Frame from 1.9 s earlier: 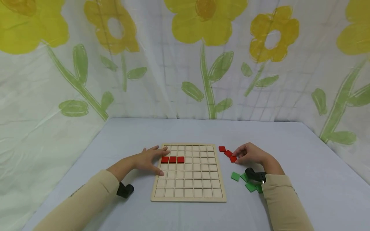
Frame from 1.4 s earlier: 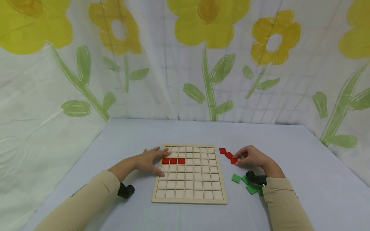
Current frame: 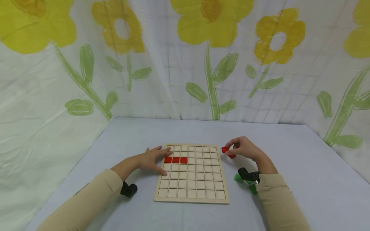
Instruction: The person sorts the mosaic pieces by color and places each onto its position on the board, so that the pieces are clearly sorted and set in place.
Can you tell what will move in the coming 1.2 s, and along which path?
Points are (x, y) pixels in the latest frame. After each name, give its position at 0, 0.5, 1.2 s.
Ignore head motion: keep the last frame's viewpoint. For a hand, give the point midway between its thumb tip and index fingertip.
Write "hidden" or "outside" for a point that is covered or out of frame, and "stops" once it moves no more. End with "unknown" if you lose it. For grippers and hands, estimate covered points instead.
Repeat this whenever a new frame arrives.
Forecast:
red square tile: (225, 150) (217, 149) (203, 148)
right hand: (223, 152) (215, 150) (201, 150)

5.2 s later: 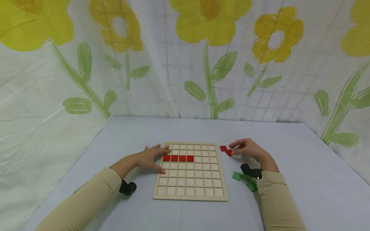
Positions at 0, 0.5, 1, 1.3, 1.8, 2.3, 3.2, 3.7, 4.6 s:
red square tile: (230, 153) (230, 153) (229, 154) (230, 154) (230, 153) (226, 148) (208, 144) (201, 147) (198, 157)
right hand: (229, 150) (228, 154) (228, 155) (228, 155) (228, 155) (224, 150) (205, 147) (199, 150) (195, 158)

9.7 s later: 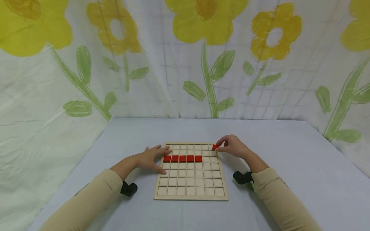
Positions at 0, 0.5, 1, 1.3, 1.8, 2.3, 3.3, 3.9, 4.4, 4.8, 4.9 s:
red square tile: (216, 147) (211, 153) (207, 158) stops
right hand: (214, 149) (208, 155) (205, 159) (204, 160) (210, 157) (231, 164) (268, 178) (272, 182) stops

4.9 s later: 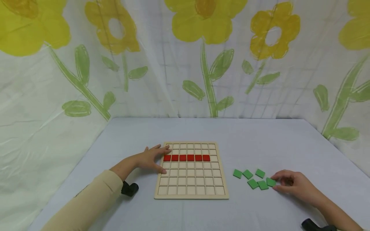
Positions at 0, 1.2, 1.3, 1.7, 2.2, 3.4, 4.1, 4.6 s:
green square tile: (271, 182) (250, 160) (244, 159) (221, 154) (200, 146) (166, 157) (166, 163) (166, 164)
right hand: (270, 183) (249, 162) (243, 161) (219, 155) (198, 147) (163, 158) (163, 164) (162, 165)

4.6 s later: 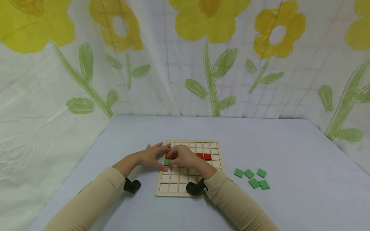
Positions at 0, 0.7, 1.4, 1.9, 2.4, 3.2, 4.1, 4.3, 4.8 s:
right hand: (164, 162) (183, 155) (216, 163) (241, 166) (256, 169) (264, 183) (262, 186) (262, 186) (260, 183)

